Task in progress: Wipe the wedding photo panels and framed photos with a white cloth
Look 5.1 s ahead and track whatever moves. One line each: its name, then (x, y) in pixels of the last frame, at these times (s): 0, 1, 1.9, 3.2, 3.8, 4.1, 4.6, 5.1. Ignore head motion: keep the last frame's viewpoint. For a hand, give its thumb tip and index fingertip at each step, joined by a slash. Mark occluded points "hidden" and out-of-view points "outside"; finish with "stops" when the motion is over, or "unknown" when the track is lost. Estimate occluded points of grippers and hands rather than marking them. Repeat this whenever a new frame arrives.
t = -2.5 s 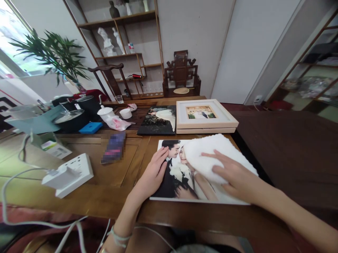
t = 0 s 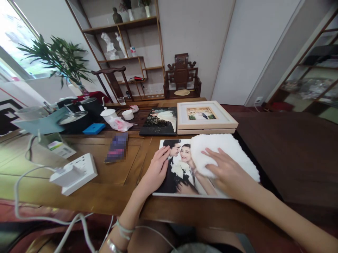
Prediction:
white cloth: (222, 159) (192, 186) (218, 146) (225, 190) (220, 184) (212, 174) (214, 172) (206, 156)
right hand: (217, 174)/(206, 173) (168, 202)/(166, 202) (221, 158)/(206, 157) (233, 221)/(217, 223) (215, 207)/(203, 208) (212, 199)/(198, 195) (207, 197)/(195, 192) (207, 173)/(193, 172)

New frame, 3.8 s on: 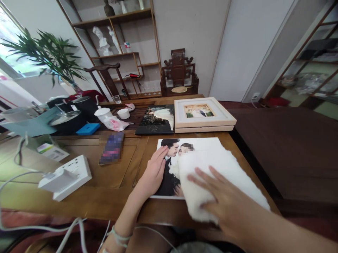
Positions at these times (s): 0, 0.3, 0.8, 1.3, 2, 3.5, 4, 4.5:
white cloth: (219, 184) (211, 174) (213, 172) (204, 156) (206, 187) (200, 200) (197, 162) (197, 169)
right hand: (213, 208)/(202, 210) (211, 200)/(196, 196) (205, 198)/(193, 193) (205, 173)/(191, 173) (208, 211)/(196, 213) (186, 229)/(187, 229) (188, 180)/(178, 175) (195, 188)/(180, 180)

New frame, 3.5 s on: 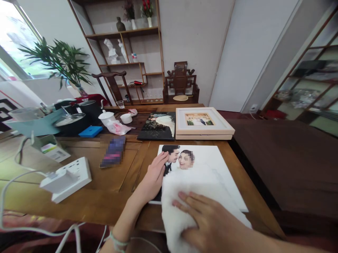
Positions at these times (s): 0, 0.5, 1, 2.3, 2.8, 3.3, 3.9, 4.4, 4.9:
white cloth: (200, 207) (198, 169) (197, 175) (176, 149) (220, 160) (216, 152) (219, 157) (229, 196) (211, 153)
right hand: (185, 236)/(186, 236) (188, 186)/(179, 180) (194, 194)/(180, 185) (172, 156)/(167, 156) (219, 161)/(206, 154) (219, 168)/(204, 164) (222, 170)/(206, 169) (233, 220)/(215, 226) (216, 167)/(201, 163)

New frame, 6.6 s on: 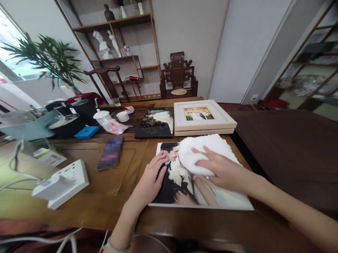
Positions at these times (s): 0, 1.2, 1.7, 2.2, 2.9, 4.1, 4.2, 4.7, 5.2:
white cloth: (207, 156) (195, 156) (199, 169) (197, 189) (191, 174) (178, 146) (190, 146) (220, 149) (224, 201)
left hand: (165, 167)/(170, 159) (166, 167)/(170, 156) (164, 166)/(170, 155) (163, 167)/(170, 155) (162, 162)/(166, 152) (166, 166)/(174, 161) (166, 167)/(173, 160) (168, 166)/(173, 157) (165, 166)/(171, 155)
right hand: (209, 173)/(192, 171) (197, 177)/(179, 176) (203, 188)/(181, 180) (197, 220)/(182, 219) (178, 198)/(167, 190) (174, 156)/(168, 157) (191, 158)/(183, 159) (225, 163)/(210, 162) (233, 236)/(225, 250)

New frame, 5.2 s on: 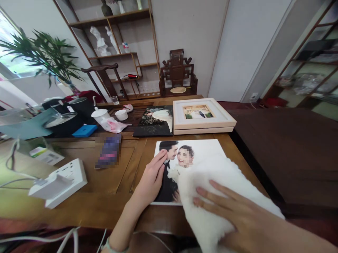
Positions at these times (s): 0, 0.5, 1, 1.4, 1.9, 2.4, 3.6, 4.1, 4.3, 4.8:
white cloth: (223, 200) (210, 145) (218, 198) (203, 144) (220, 207) (199, 145) (204, 199) (198, 154) (191, 180) (214, 167)
right hand: (231, 234)/(223, 248) (211, 158)/(196, 155) (221, 226)/(207, 231) (201, 156)/(186, 156) (217, 237)/(210, 244) (196, 159)/(184, 157) (193, 239)/(192, 242) (191, 171)/(179, 165) (183, 213)/(175, 210) (223, 180)/(205, 177)

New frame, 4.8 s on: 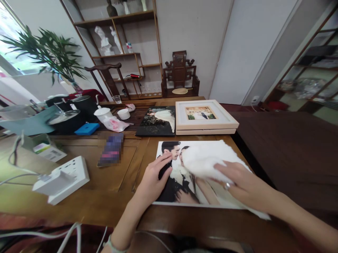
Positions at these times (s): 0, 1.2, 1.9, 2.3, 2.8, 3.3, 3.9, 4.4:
white cloth: (218, 167) (224, 149) (221, 168) (215, 151) (221, 179) (214, 155) (209, 151) (226, 207)
right hand: (226, 180)/(208, 177) (226, 155)/(213, 153) (229, 189)/(211, 188) (218, 169)/(201, 167) (229, 210)/(212, 208) (223, 177)/(202, 174) (214, 165)/(198, 164) (222, 238)/(207, 239)

